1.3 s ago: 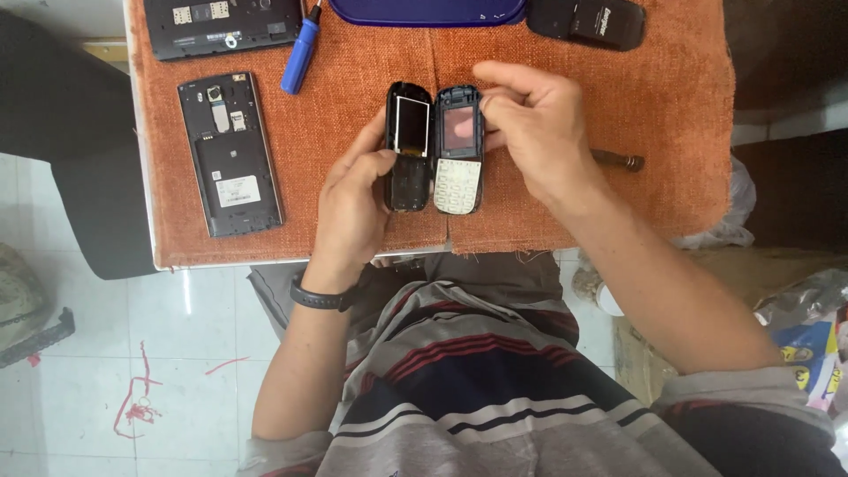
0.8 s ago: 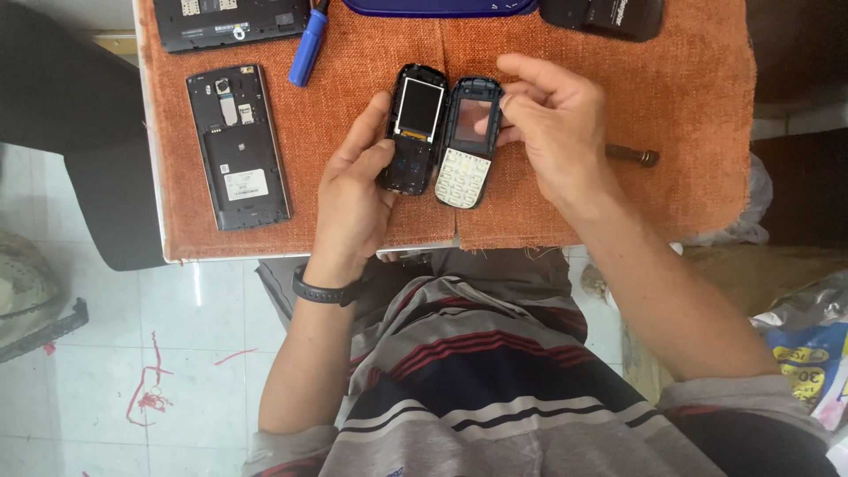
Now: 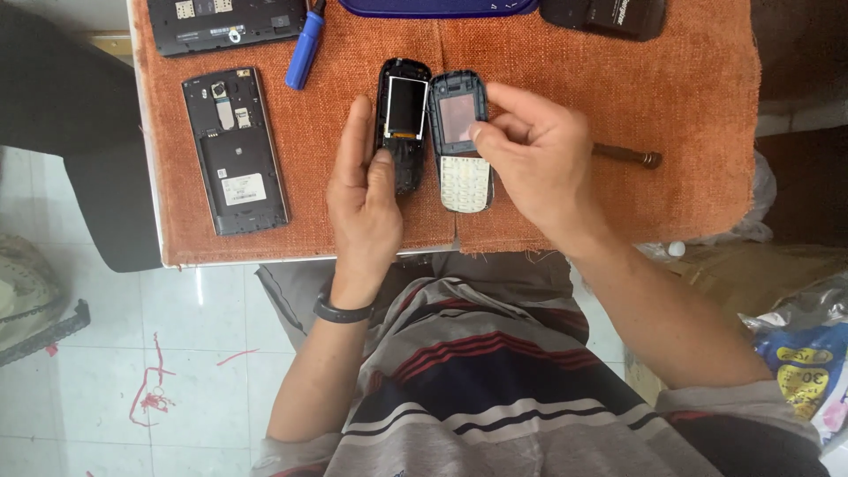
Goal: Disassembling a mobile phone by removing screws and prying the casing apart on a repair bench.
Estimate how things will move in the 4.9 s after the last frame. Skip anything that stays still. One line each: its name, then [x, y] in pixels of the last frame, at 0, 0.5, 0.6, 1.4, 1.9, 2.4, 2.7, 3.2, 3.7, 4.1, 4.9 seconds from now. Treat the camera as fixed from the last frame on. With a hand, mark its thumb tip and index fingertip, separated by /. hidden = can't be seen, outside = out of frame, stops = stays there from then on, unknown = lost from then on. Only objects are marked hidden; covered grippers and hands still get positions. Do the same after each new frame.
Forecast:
black feature phone body with screen: [401, 126] [376, 129] [371, 131] [358, 136] stops
phone front casing with white keypad: [462, 142] [477, 136] [478, 135] [472, 155] [472, 157] [469, 168] [470, 170] [471, 179] [473, 182] [474, 188] [476, 192]
left hand: [383, 156]/[360, 103] [354, 150]/[344, 102] [354, 151]/[341, 103] [432, 147]/[430, 113] [437, 146]/[433, 112] [430, 139]/[437, 120] [432, 145]/[434, 128] [434, 152]/[437, 144] [426, 160]/[444, 146] [431, 165]/[440, 150] [442, 192]/[450, 158]
right hand: [472, 131]/[473, 84] [488, 129]/[501, 70] [491, 128]/[503, 67] [480, 150]/[495, 91] [478, 151]/[491, 92] [478, 158]/[481, 99] [480, 162]/[487, 102] [482, 169]/[492, 113] [484, 172]/[491, 115] [481, 179]/[486, 124] [486, 181]/[491, 127]

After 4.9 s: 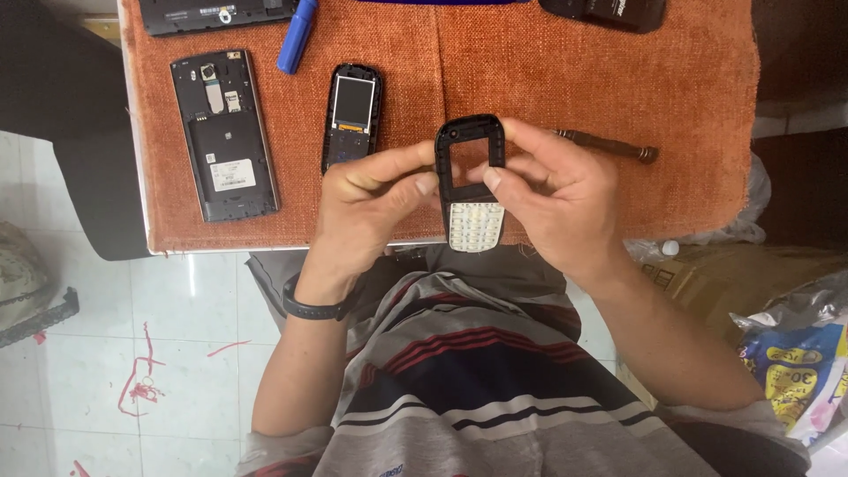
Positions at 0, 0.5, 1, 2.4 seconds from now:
black feature phone body with screen: [350, 123] [351, 127] [359, 110] [382, 137]
phone front casing with white keypad: [472, 184] [484, 154] [480, 148] [488, 155]
left hand: [436, 183]/[445, 149] [381, 169]/[314, 115] [369, 158]/[316, 106] [380, 154]/[338, 131]
right hand: [481, 173]/[488, 118] [497, 147]/[518, 87] [494, 143]/[515, 81] [501, 147]/[500, 119]

